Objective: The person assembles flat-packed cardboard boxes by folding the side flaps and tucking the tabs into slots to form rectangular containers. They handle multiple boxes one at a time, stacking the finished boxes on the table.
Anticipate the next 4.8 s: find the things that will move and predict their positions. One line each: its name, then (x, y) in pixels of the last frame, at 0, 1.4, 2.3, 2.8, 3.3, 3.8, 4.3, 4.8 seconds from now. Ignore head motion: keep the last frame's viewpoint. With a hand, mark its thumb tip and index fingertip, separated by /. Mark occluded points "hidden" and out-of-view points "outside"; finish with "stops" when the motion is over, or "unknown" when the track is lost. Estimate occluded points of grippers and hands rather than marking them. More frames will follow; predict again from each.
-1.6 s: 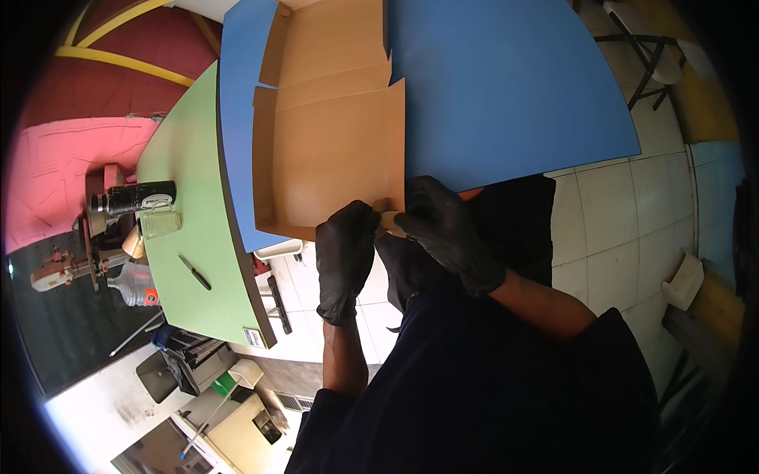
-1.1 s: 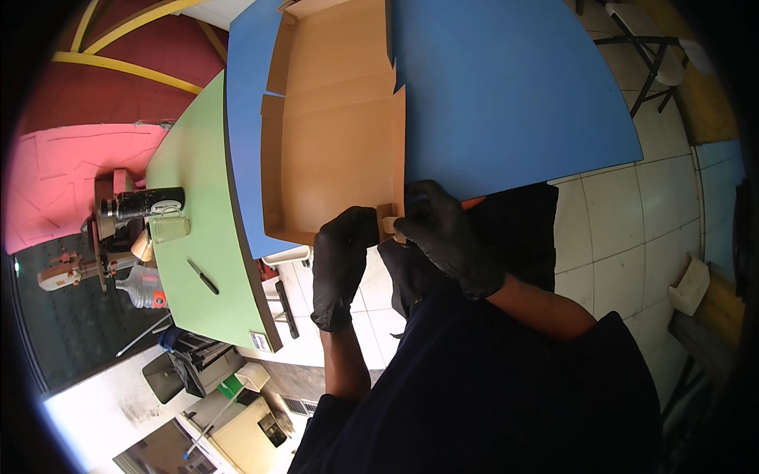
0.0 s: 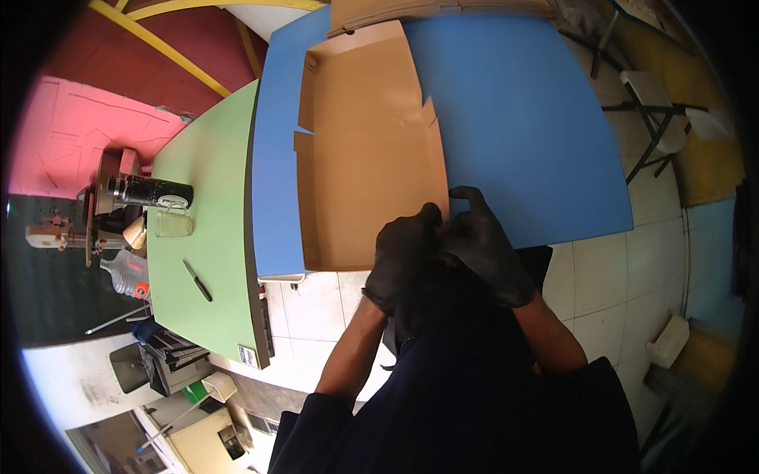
brown cardboard box: (368, 142) (435, 188) (418, 148) (427, 133) (384, 125) (376, 116) stops
left hand: (443, 248)/(435, 228) (371, 186)/(377, 200) (358, 172)/(360, 164) (405, 172)/(401, 161) (464, 117)/(463, 128) (439, 120)/(440, 124) (447, 134)/(439, 133) (451, 138)/(453, 136)
right hand: (438, 237)/(447, 198) (483, 143)/(483, 149) (475, 124)/(478, 125) (484, 119)/(486, 119) (471, 132)/(462, 113) (463, 123)/(464, 115) (462, 126)/(462, 115) (465, 125)/(469, 111)

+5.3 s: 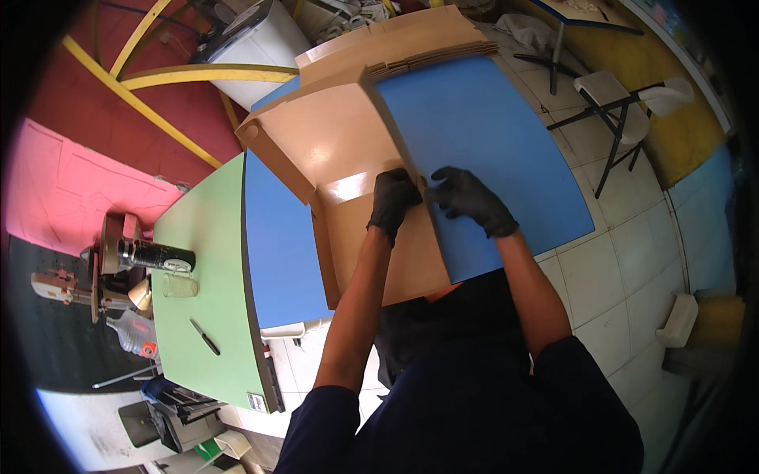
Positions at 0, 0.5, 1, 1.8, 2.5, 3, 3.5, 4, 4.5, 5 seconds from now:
brown cardboard box: (350, 187) (400, 164) (418, 149) (417, 141) (417, 144) (415, 160) (410, 155) (400, 165) (415, 200) (394, 206)
left hand: (418, 189)/(417, 185) (348, 186)/(344, 188) (383, 193)/(369, 180) (377, 192)/(365, 184) (375, 188)/(372, 184) (362, 203)/(359, 193) (362, 202)/(349, 182) (358, 188)/(333, 161) (326, 229)/(325, 193) (379, 268)/(359, 248)
right hand: (430, 193)/(434, 181) (466, 147)/(467, 140) (400, 175)/(404, 169) (374, 188)/(375, 191) (374, 185)/(373, 184) (362, 202)/(369, 203) (371, 194)/(369, 189) (449, 116)/(463, 107) (473, 159)/(462, 140) (472, 247)/(464, 207)

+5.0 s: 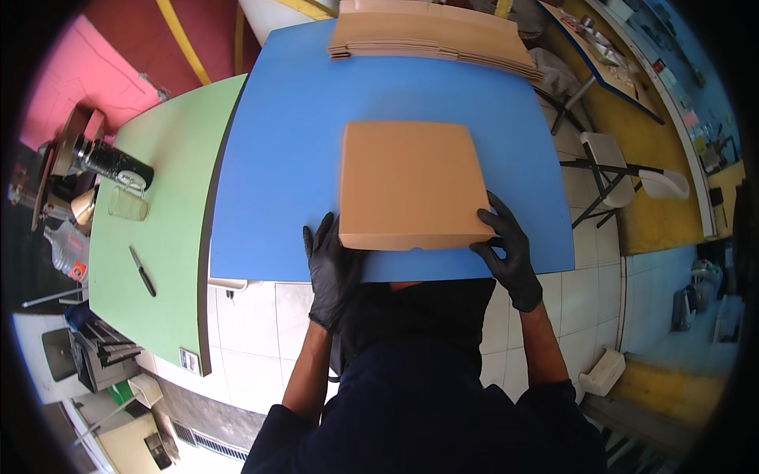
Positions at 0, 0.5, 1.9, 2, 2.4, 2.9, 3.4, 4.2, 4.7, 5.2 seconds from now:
brown cardboard box: (413, 184) (409, 185) (204, 125) (199, 123) (191, 108) (202, 100) stops
brown cardboard box blank: (433, 30) (433, 30) (433, 30) (433, 30) (433, 30) (433, 30) (429, 27) outside (405, 137) (417, 165)
left hand: (362, 242)/(347, 214) (361, 239)/(350, 215) (304, 232)/(297, 227) (304, 235)/(299, 229) (305, 239)/(302, 232) (301, 244)/(298, 235) (297, 248)/(296, 238) (298, 239)/(294, 231) (295, 185)/(309, 178) (364, 220)/(362, 207)
right hand: (469, 248)/(479, 209) (465, 255)/(476, 223) (274, 158)/(257, 138) (258, 152)/(241, 135) (235, 141)/(222, 120) (413, 51)/(418, 45) (422, 46)/(423, 47) outside (506, 158)/(516, 138) (520, 164)/(533, 130)

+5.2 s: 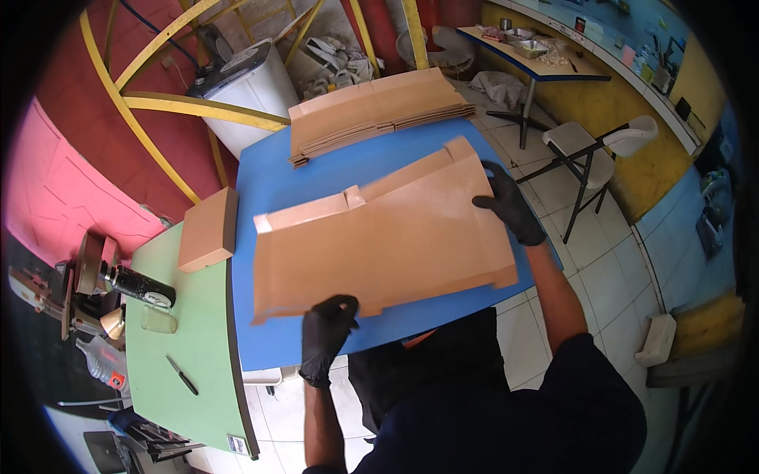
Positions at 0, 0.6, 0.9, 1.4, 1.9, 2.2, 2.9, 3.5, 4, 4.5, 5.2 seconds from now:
brown cardboard box blank: (379, 241) (413, 230) (403, 267) (414, 299) (404, 303) (382, 311) (331, 322) (373, 271) (376, 251) (374, 246) (350, 233)
left hand: (353, 298)/(350, 288) (307, 137)/(273, 79) (236, 148)/(281, 125) (338, 217)/(313, 210) (298, 240)/(288, 211) (260, 245)/(253, 217) (201, 255)/(229, 200) (218, 185)/(225, 184) (223, 187)/(230, 182) (254, 206)/(271, 196) (257, 215)/(276, 211)
right hand: (472, 202)/(474, 166) (478, 87)/(474, 44) (432, 154)/(418, 139) (367, 214)/(351, 184) (389, 191)/(373, 176) (429, 191)/(413, 170) (477, 168)/(464, 139) (509, 87)/(470, 62) (438, 93)/(417, 81) (452, 90)/(438, 83) (433, 158)/(414, 156)

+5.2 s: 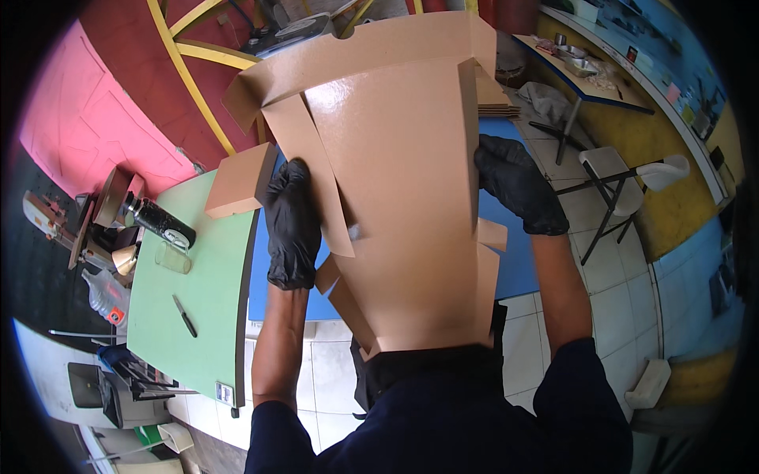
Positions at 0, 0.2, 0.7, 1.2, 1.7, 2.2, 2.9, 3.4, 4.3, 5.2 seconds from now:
brown cardboard box blank: (391, 190) (417, 180) (401, 178) (413, 180) (413, 239) (422, 258) (419, 272) (415, 270) (421, 267) (411, 263)
left hand: (304, 161)/(321, 162) (330, 187)/(340, 186) (330, 189)/(331, 184) (339, 189)/(344, 191) (357, 216)/(367, 224) (366, 251)/(376, 260) (375, 313)/(381, 322) (383, 348)/(385, 353) (379, 344)/(383, 353) (398, 357)/(400, 368)
right hand: (477, 140)/(459, 137) (482, 130)/(469, 121) (477, 158)/(469, 141) (487, 149)/(477, 135) (462, 206)/(461, 215) (472, 227)/(467, 235) (478, 287)/(472, 295) (481, 310)/(474, 308) (491, 326)/(481, 311) (495, 326)/(487, 315)

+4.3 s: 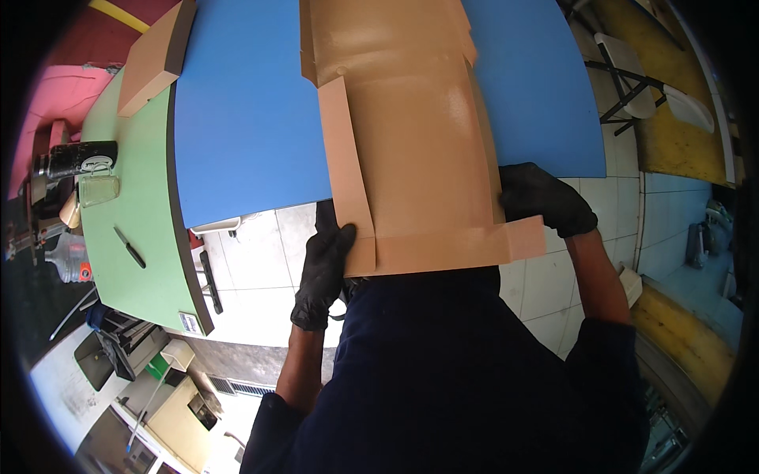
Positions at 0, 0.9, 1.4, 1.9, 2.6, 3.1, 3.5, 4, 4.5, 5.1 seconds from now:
brown cardboard box blank: (403, 118) (389, 113) (494, 63) hidden outside outside (432, 84) (536, 160) (488, 95) outside
left hand: (350, 229)/(355, 237) (376, 244)/(379, 256) (537, 243)/(581, 180) unknown
right hand: (500, 212)/(485, 186) (504, 211)/(491, 192) (644, 217)/(653, 196) unknown

